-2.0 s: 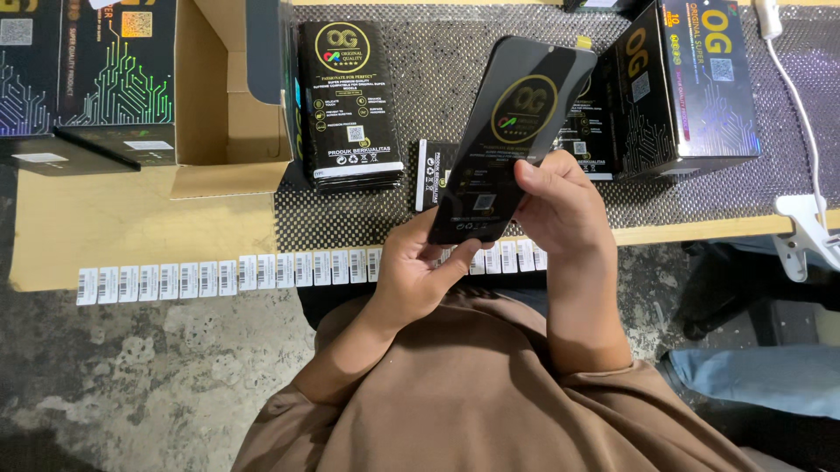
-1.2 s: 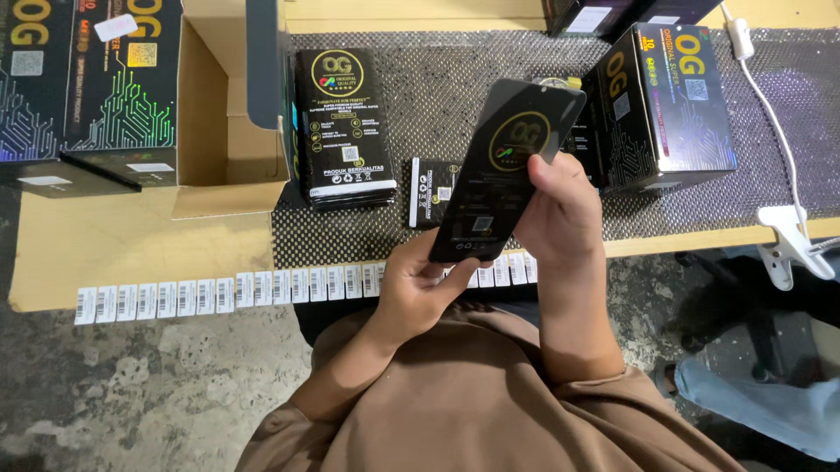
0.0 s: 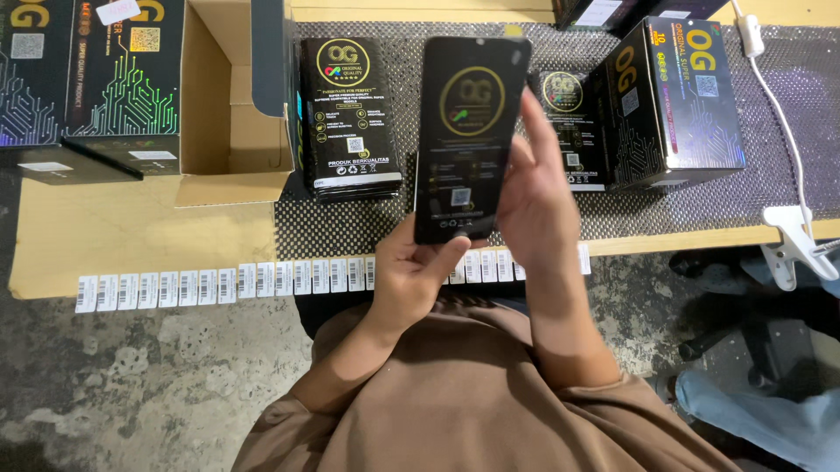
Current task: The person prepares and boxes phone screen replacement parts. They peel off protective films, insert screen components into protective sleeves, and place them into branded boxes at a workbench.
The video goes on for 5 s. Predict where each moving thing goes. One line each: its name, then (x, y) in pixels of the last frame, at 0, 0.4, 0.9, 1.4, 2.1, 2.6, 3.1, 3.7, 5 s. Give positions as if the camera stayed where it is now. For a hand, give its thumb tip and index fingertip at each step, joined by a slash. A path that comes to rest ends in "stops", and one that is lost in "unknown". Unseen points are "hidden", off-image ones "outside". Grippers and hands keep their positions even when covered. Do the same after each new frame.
phone replacement screen: (467, 139) (460, 131) (461, 135) (441, 127) (455, 133) (477, 137) (509, 153) (512, 168) (613, 153)
left hand: (468, 243)/(464, 222) (462, 244)/(457, 226) (446, 235)/(460, 207) (447, 224)/(465, 208) (444, 233)/(458, 201) (444, 232)/(468, 206) (466, 251)/(488, 227) (478, 224)/(476, 204) (487, 217)/(508, 170)
right hand: (505, 172)/(517, 91) (467, 211)/(460, 201) (477, 219)/(462, 218) (445, 229)/(454, 214) (539, 194)/(469, 188) (479, 227)/(478, 189) (524, 215)/(505, 191) (509, 213)/(508, 184) (583, 191)/(611, 158)

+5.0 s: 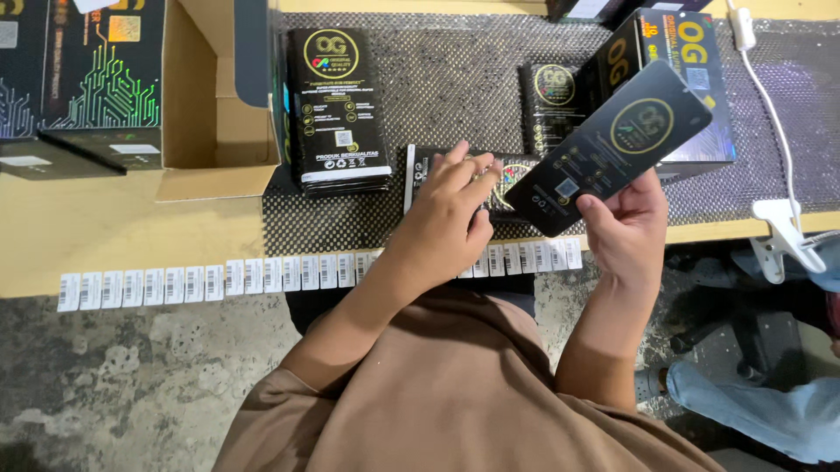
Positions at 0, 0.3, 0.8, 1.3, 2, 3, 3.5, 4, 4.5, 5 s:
phone replacement screen: (606, 148) (559, 154) (480, 145) (484, 169) (499, 196) (484, 200) (506, 208) (482, 178) (574, 196) (645, 218)
small white barcode sticker: (574, 253) hidden hidden hidden (612, 245) (484, 181) (506, 188) (483, 152) hidden hidden
left hand: (479, 213)/(500, 166) (516, 242)/(537, 152) (465, 218)/(481, 152) (463, 278)/(504, 176) (488, 279)/(514, 196) (469, 271)/(497, 216) (474, 284)/(515, 225) (470, 273)/(498, 187) (506, 262)/(556, 184) (495, 245)/(504, 158)
right hand: (575, 186)/(604, 153) (534, 205)/(549, 176) (496, 272)/(548, 188) (596, 258)/(583, 284) (600, 245)/(606, 255) (494, 174)/(571, 166) (539, 188)/(604, 167) (539, 359)/(504, 331) (542, 274)/(582, 199) (641, 246)/(657, 228)

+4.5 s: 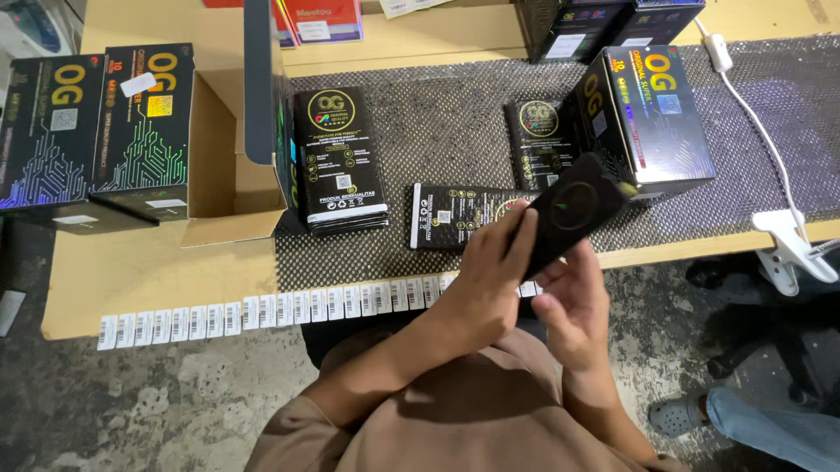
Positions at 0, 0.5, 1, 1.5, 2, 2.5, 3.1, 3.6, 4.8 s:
phone replacement screen: (558, 220) (639, 237) (673, 235) (642, 188) (565, 182) hidden hidden hidden hidden
black OG protective sleeve: (472, 219) (470, 229) (474, 237) (493, 246) (484, 241) (481, 209) (553, 158) (545, 153) (530, 154)
black OG protective sleeve: (339, 155) (339, 155) (339, 155) (339, 155) (339, 155) (339, 155) (339, 155) (339, 155) (438, 251)
left hand: (501, 287)/(536, 211) (493, 271)/(495, 189) (506, 277)/(498, 189) (519, 292)/(493, 198) (503, 282)/(470, 185) (492, 244)/(427, 166) (468, 307)/(472, 257) (388, 266)/(367, 217) (384, 285)/(378, 241)
right hand: (535, 296)/(568, 223) (639, 265)/(652, 246) (669, 268)/(687, 238) (611, 226)/(638, 186) (575, 223)/(555, 196) (496, 269)/(513, 216) (541, 206)/(570, 170) (542, 219)/(562, 172) (551, 244)/(558, 221)

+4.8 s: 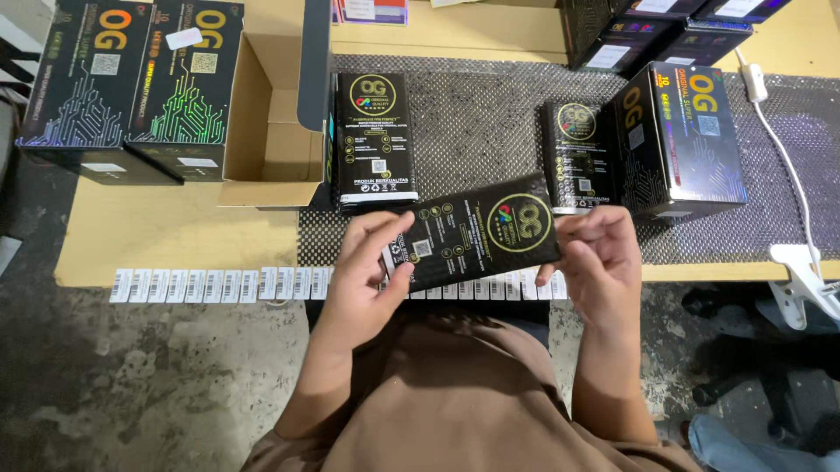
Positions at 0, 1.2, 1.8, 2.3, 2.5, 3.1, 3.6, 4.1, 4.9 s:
phone replacement screen: hidden (643, 251) (584, 253) (528, 249) (492, 188) (460, 151) (482, 166) (480, 159) (450, 142)
black OG protective sleeve: (472, 236) (485, 221) (495, 222) stops
left hand: (408, 266)/(410, 220) (471, 265)/(458, 186) (493, 263)/(490, 221) (490, 284)/(523, 239) (473, 270)/(478, 185) (461, 252)/(468, 153) (470, 213)/(504, 168) (475, 213)/(497, 163) (450, 198)/(460, 139)
right hand: (578, 245)/(587, 223) (684, 281)/(652, 253) (640, 274)/(620, 270) (567, 195)/(574, 228) (569, 185)/(551, 147) (477, 251)/(478, 282) (492, 258)/(517, 299) (476, 261)/(478, 262) (463, 322)/(473, 326)

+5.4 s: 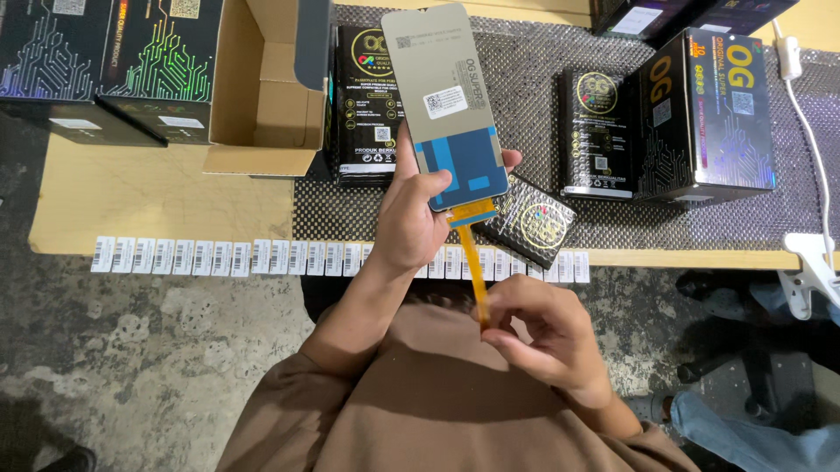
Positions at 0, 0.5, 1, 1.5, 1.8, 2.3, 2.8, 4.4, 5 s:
phone replacement screen: (446, 109) (490, 136) (484, 137) (505, 138) (532, 138) (510, 166) (509, 171) (497, 128) (466, 114)
clear printed protective film: hidden hidden hidden hidden (532, 138) (510, 166) (509, 171) (405, 273) (396, 255)
left hand: (449, 171)/(456, 109) (484, 253)/(460, 141) (503, 260)/(479, 161) (499, 234)/(482, 152) (512, 262)/(468, 159) (477, 266)/(488, 235) (481, 267)/(489, 242) (450, 225)/(455, 219) (476, 216)/(481, 222)
right hand: (485, 333)/(488, 303) (492, 268)/(498, 248) (521, 284)/(514, 237) (496, 240)/(529, 144) (541, 191)/(545, 145) (580, 144)/(565, 106) (578, 74)/(583, 77) (346, 350)/(352, 358) (338, 338)/(339, 328)

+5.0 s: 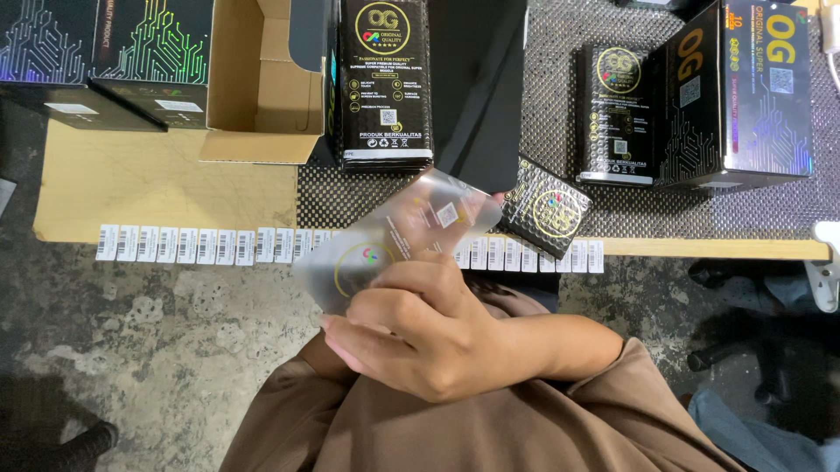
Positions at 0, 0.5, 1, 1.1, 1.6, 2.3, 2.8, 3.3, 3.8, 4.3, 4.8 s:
phone replacement screen: (475, 89) (450, 77) (505, 88) (509, 91) (536, 128) (562, 155) (532, 144) (546, 143) (552, 148) (556, 120) (595, 137)
clear printed protective film: (398, 243) (418, 254) (548, 234) (559, 224) (574, 158) (564, 158) (482, 235) (525, 232) (554, 166) (556, 120) (595, 137)
left hand: (485, 200)/(489, 207) (432, 218)/(422, 202) (476, 191)/(472, 150) (481, 195)/(479, 146) (501, 218)/(503, 192) (509, 237)/(517, 207) (501, 224)/(505, 200) (505, 233)/(504, 204) (508, 240)/(509, 201) (505, 233)/(503, 194) (509, 229)/(508, 188)
right hand: (337, 329)/(337, 319) (402, 353)/(404, 358) (693, 271)/(671, 248) (709, 228)/(691, 209) (695, 113)/(703, 116) (668, 89)/(671, 82) (726, 203)/(721, 227) (552, 272)/(556, 281) (586, 225)/(571, 152) (527, 227)/(529, 192) (529, 200)/(529, 197)

